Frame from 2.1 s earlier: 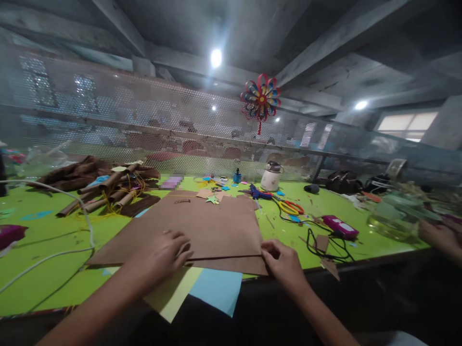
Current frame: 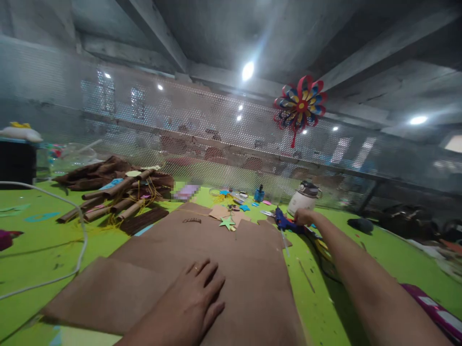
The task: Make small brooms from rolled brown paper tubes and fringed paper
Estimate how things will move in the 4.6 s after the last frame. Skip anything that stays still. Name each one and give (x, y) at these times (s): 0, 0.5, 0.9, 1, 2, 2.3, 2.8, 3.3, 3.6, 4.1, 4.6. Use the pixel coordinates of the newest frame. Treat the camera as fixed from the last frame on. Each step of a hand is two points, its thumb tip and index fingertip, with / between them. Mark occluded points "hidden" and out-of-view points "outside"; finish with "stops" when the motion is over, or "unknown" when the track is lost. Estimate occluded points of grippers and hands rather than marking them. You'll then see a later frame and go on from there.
red-handled scissors: hidden (325, 204) (333, 283) (329, 291) outside outside outside outside outside outside outside
left hand: (222, 303)/(228, 283) (226, 303)/(224, 293) (250, 288)/(238, 279) (252, 283)/(241, 273) (269, 303)/(265, 292) (281, 327)/(273, 324) (279, 327)/(283, 314) (279, 329)/(282, 313) (280, 329)/(282, 315) (280, 322)/(282, 313) (281, 320)/(282, 311)

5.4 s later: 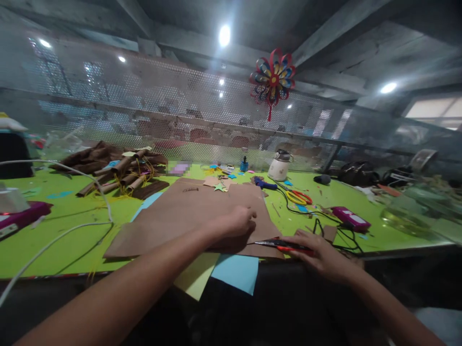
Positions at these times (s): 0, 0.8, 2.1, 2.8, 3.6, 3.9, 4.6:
red-handled scissors: (280, 246) (273, 253) (224, 270) (202, 277) (139, 297) (117, 304) (86, 318)
large brown paper sheet: hidden (202, 210) (198, 211) (203, 217) (196, 223) (197, 223) (191, 227)
right hand: (293, 250)/(280, 239) (292, 255)/(279, 245) (250, 261)/(239, 250) (242, 263)/(231, 250) (206, 270)/(198, 258) (194, 272)/(187, 260) (185, 274)/(178, 264)

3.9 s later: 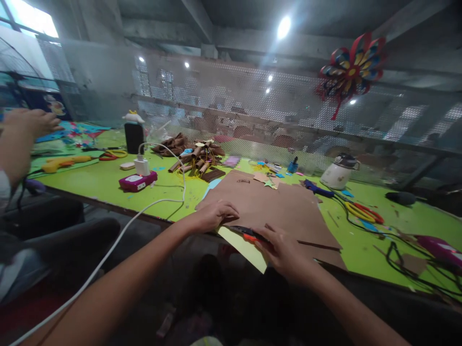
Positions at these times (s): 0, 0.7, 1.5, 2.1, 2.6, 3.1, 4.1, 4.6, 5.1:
red-handled scissors: (248, 235) (235, 236) (215, 232) (217, 233) (223, 248) (325, 197) (322, 190) stops
large brown paper sheet: (266, 204) (263, 205) (267, 206) (268, 205) (267, 204) (267, 190) stops
brown paper strip: hidden hidden hidden hidden (262, 223) (267, 220) (261, 207) (279, 206) (278, 204)
left hand: (235, 216)/(240, 220) (210, 214)/(216, 218) (206, 213)/(215, 218) (207, 211)/(216, 218) (211, 211)/(215, 218) (234, 222)/(227, 210) (220, 173)/(211, 162) (263, 156)/(272, 165) (267, 164)/(278, 181)
right hand: (258, 243)/(249, 233) (251, 242)/(243, 234) (231, 237)/(223, 232) (227, 238)/(220, 231) (243, 259)/(233, 249) (326, 204)/(324, 197) (297, 217)/(303, 217) (285, 210)/(276, 204) (280, 196)/(275, 196)

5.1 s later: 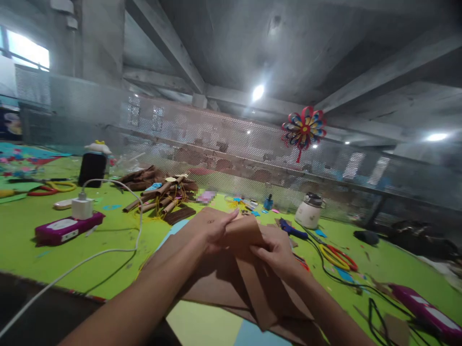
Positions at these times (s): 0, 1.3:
brown paper strip: (249, 259) (230, 255)
left hand: (237, 209)/(250, 228) (245, 226)/(249, 235)
right hand: (250, 249)/(247, 248) (238, 279)/(239, 282)

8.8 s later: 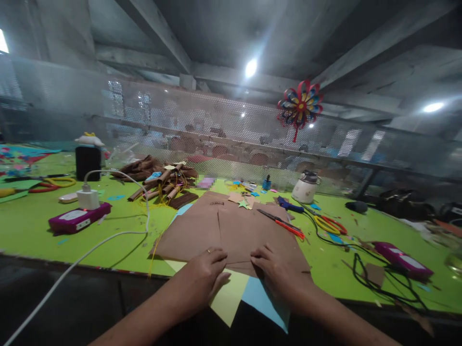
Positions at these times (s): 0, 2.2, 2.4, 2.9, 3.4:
brown paper strip: (234, 240) (240, 230) (244, 220) (253, 221) (315, 203)
left hand: (228, 274)/(232, 268) (233, 211)/(231, 204) (234, 201)/(233, 194) (240, 196)/(238, 190) (239, 210)/(238, 215)
right hand: (262, 268)/(250, 268) (251, 245)/(240, 246) (259, 231)/(251, 222) (256, 219)/(260, 232) (319, 196)/(320, 198)

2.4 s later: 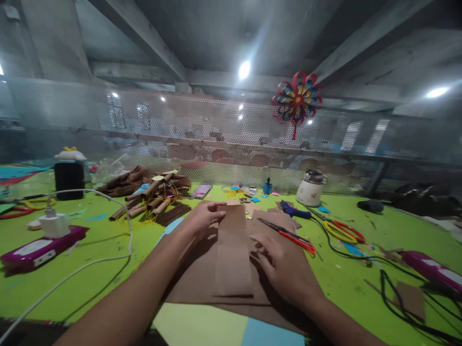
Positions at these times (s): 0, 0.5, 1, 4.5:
large brown paper sheet: (254, 235) (254, 235) (254, 235) (313, 288)
brown paper strip: (233, 250) (243, 253) (324, 209) (343, 229)
left hand: (228, 214)/(227, 205) (233, 209)/(232, 201) (236, 224)/(235, 230) (242, 220)/(243, 218)
right hand: (258, 253)/(248, 241) (254, 238)/(260, 253) (328, 200)/(329, 201) outside/(440, 325)

